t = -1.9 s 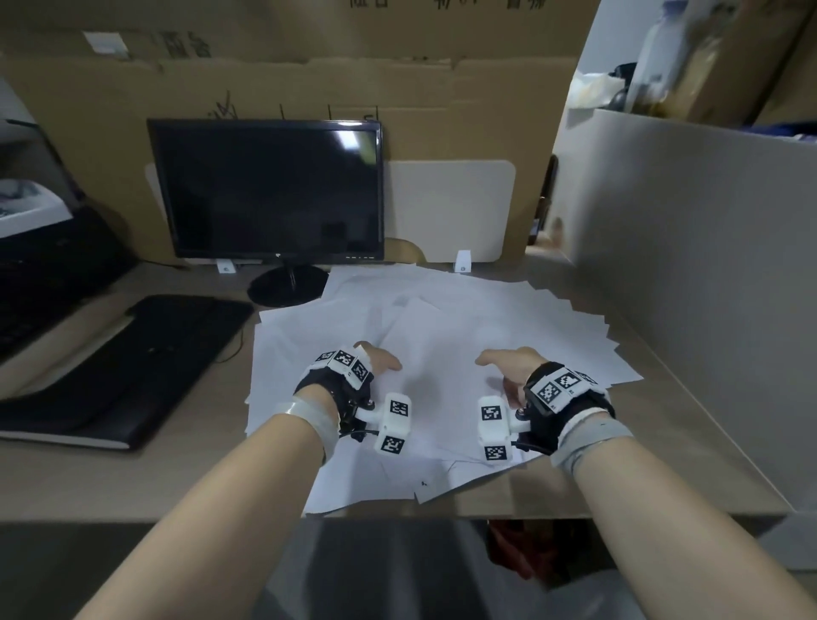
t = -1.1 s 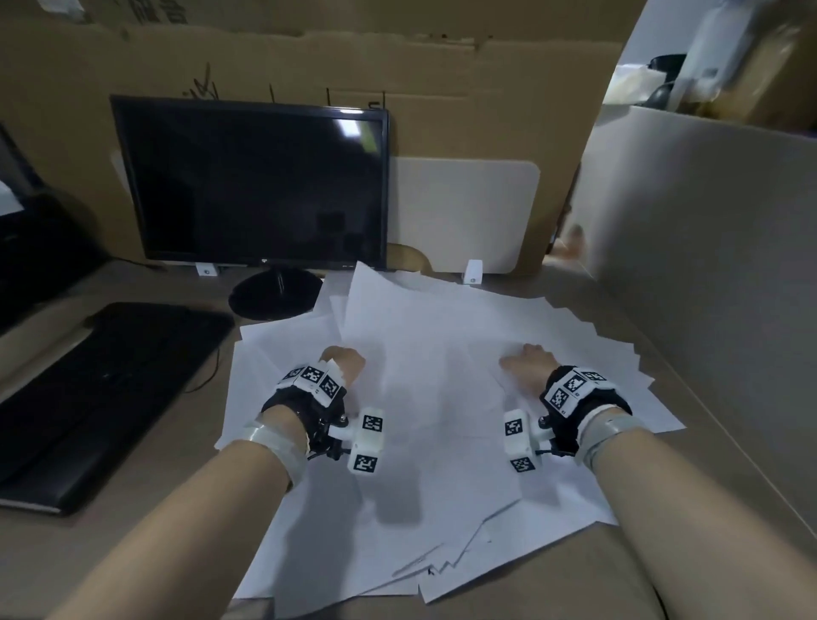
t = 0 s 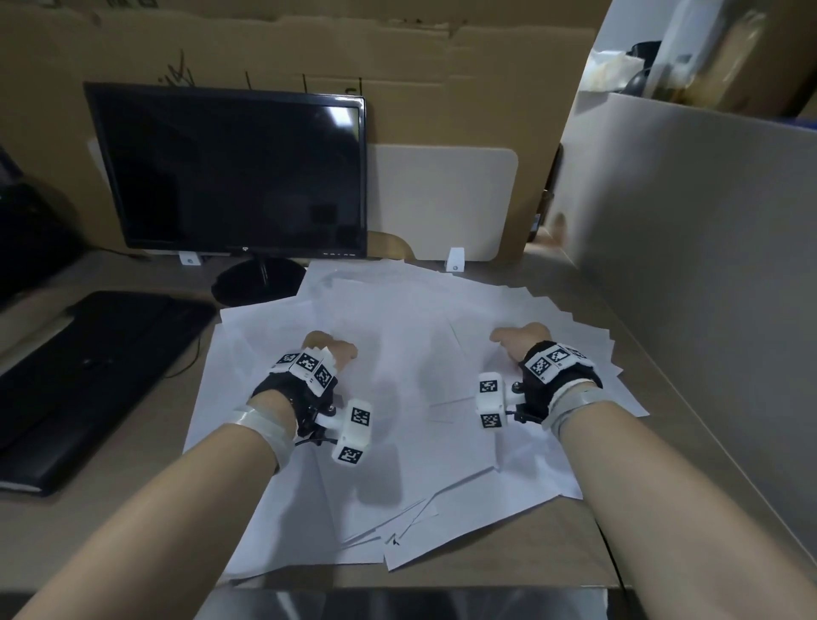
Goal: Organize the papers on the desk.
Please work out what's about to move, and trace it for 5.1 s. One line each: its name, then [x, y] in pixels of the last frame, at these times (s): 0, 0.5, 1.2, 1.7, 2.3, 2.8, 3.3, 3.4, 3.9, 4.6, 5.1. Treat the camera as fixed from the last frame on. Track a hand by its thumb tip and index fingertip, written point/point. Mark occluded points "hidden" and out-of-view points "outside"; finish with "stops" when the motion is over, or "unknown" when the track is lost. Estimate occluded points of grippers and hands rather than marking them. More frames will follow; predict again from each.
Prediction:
bunch of white paper sheets: [419, 352] [378, 354] [372, 356] [379, 362] [400, 292] [389, 265] [390, 254] [387, 257] [385, 266] [364, 269] [394, 242]
left hand: [351, 355]/[340, 358] [307, 352]/[293, 353] [309, 359]/[296, 368] [327, 368]/[312, 375] [324, 328]/[320, 336] [289, 276]/[293, 265] [251, 257]/[295, 278] [288, 248]/[317, 263] [361, 297]/[337, 278] [330, 276]/[309, 256] [352, 282]/[336, 272]
right hand: [490, 338]/[513, 348] [458, 361]/[460, 368] [465, 362]/[471, 368] [424, 369]/[443, 364] [468, 329]/[466, 314] [466, 318]/[468, 284] [459, 304]/[467, 296] [451, 303]/[457, 291] [451, 304]/[456, 294] [428, 281]/[431, 272] [431, 284]/[439, 267]

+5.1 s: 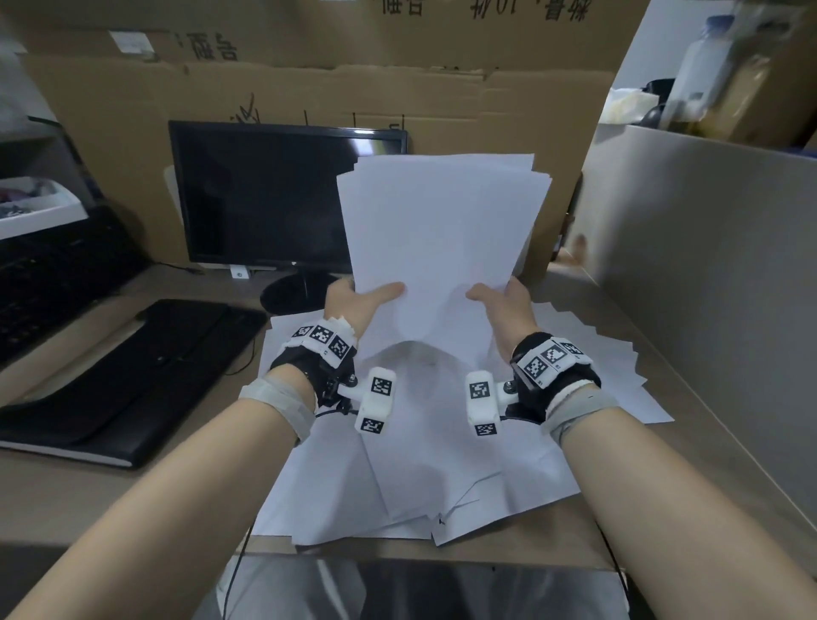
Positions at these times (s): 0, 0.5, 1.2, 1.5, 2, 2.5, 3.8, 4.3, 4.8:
bunch of white paper sheets: [438, 256] [480, 286] [572, 369] [562, 369] [452, 333] [386, 342] [412, 317] [411, 337] [428, 361]
left hand: [402, 289]/[386, 281] [442, 305]/[432, 303] [512, 376]/[494, 363] [499, 376]/[481, 369] [396, 364]/[393, 352] [330, 351]/[323, 361] [346, 349]/[341, 339] [342, 359]/[336, 364] [419, 407]/[419, 418]
right hand: [470, 293]/[476, 279] [511, 315]/[509, 318] [605, 388]/[612, 395] [595, 400]/[594, 395] [489, 361]/[490, 360] [433, 349]/[458, 341] [452, 336]/[487, 333] [462, 345]/[495, 340] [438, 380]/[448, 393]

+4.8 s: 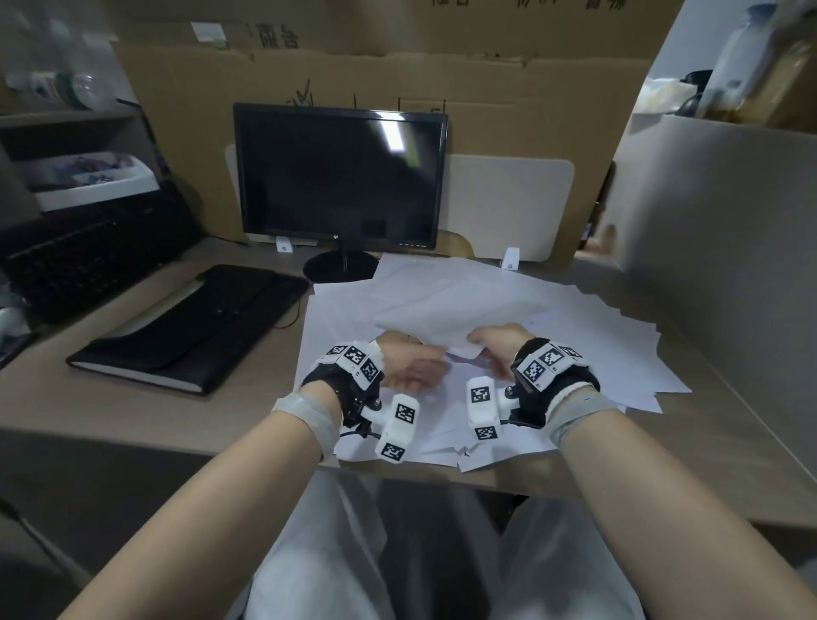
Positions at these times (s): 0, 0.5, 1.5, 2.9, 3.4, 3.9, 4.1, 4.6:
bunch of white paper sheets: [460, 317] [481, 326] [449, 341] [432, 304] [430, 306] [435, 304] stops
left hand: [451, 354]/[450, 363] [423, 307]/[411, 335] [406, 330]/[384, 347] [398, 303]/[396, 312] unknown
right hand: [468, 337]/[475, 351] [525, 361]/[529, 358] [490, 359]/[500, 346] [454, 296]/[479, 299] [484, 289]/[503, 287] [479, 285]/[500, 298] [489, 289]/[514, 288] [489, 294]/[500, 299]

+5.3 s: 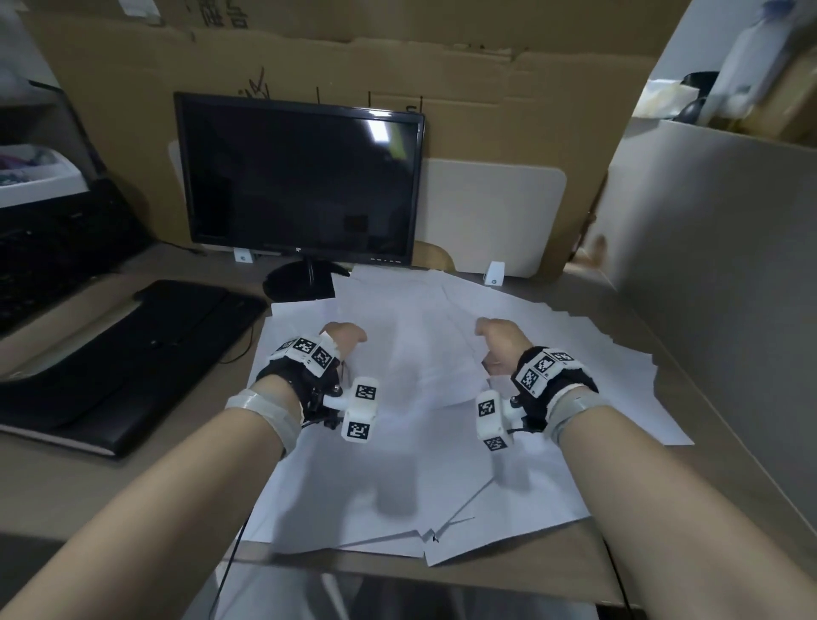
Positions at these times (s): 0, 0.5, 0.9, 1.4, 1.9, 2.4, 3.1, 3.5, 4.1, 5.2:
bunch of white paper sheets: [415, 343] [446, 344] [571, 373] [578, 380] [597, 355] [626, 337] [613, 393] [593, 382] [481, 344] [492, 324]
left hand: [368, 339]/[355, 339] [415, 347]/[402, 344] [535, 352]/[506, 355] [553, 365]/[526, 365] [553, 358]/[518, 360] [556, 339]/[529, 353] [547, 360]/[536, 366] [493, 350]/[478, 329] [441, 308]/[420, 309] [516, 352]/[514, 359]
right hand: [476, 336]/[474, 339] [477, 358]/[497, 358] [627, 398]/[638, 405] [625, 395]/[641, 403] [667, 395]/[674, 392] [703, 386]/[699, 379] [661, 404]/[678, 414] [653, 404]/[671, 406] [518, 345]/[541, 330] [507, 367]/[512, 348]

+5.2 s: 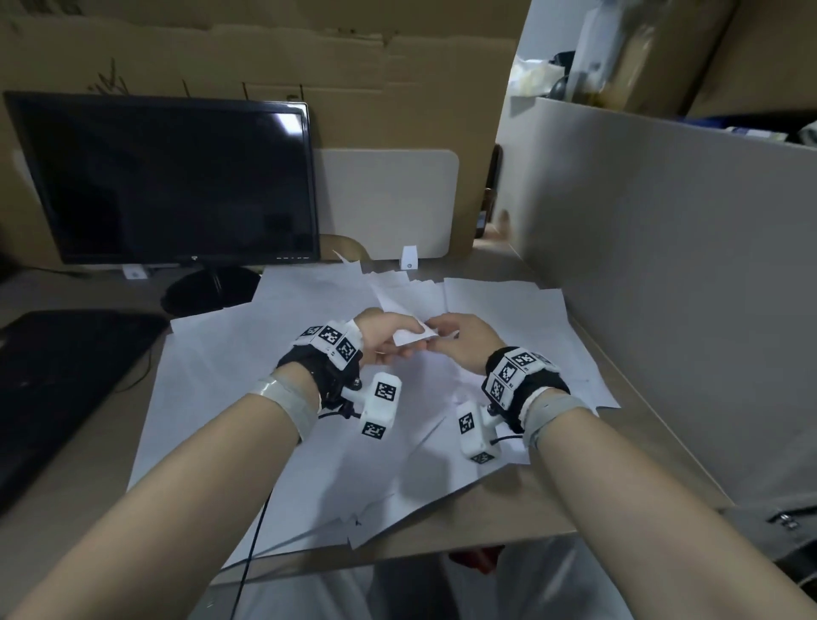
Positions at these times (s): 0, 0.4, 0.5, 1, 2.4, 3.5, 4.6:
bunch of white paper sheets: [398, 307] [371, 276] [387, 266] [465, 299] [488, 264] [133, 232] [289, 212]
left hand: [422, 330]/[423, 337] [404, 302]/[401, 311] [355, 259]/[373, 290] [407, 327]/[406, 297] [440, 312]/[439, 297] [146, 281]/[151, 309] [236, 240]/[229, 228]
right hand: [417, 346]/[423, 327] [433, 294]/[418, 283] [438, 287]/[424, 276] [532, 308]/[514, 295] [538, 324]/[538, 310] [254, 276]/[247, 248] [345, 252]/[352, 234]

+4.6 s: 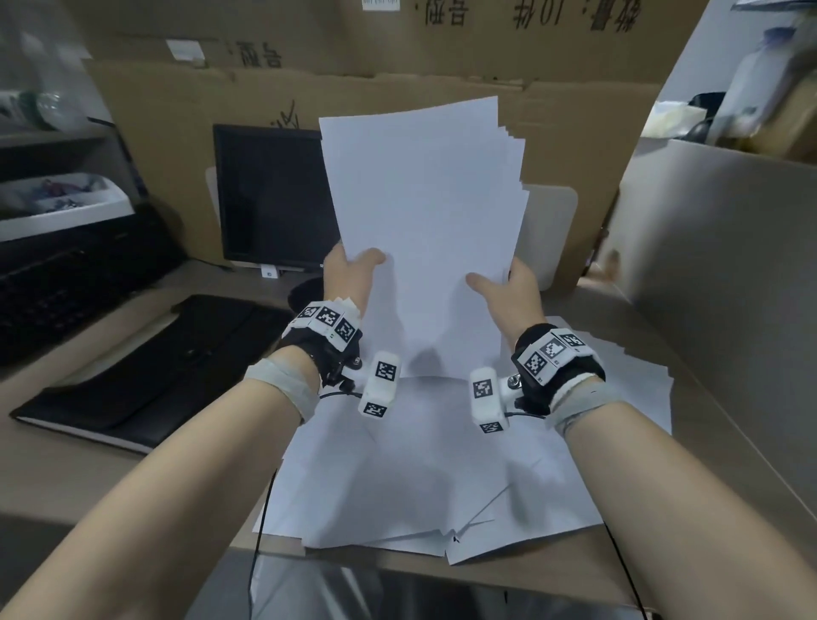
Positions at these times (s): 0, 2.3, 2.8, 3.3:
bunch of white paper sheets: [428, 236] [390, 359] [394, 344] [478, 352]
right hand: [470, 277]/[479, 261] [436, 347]/[463, 348] [434, 349]/[454, 343] [524, 363]/[527, 371]

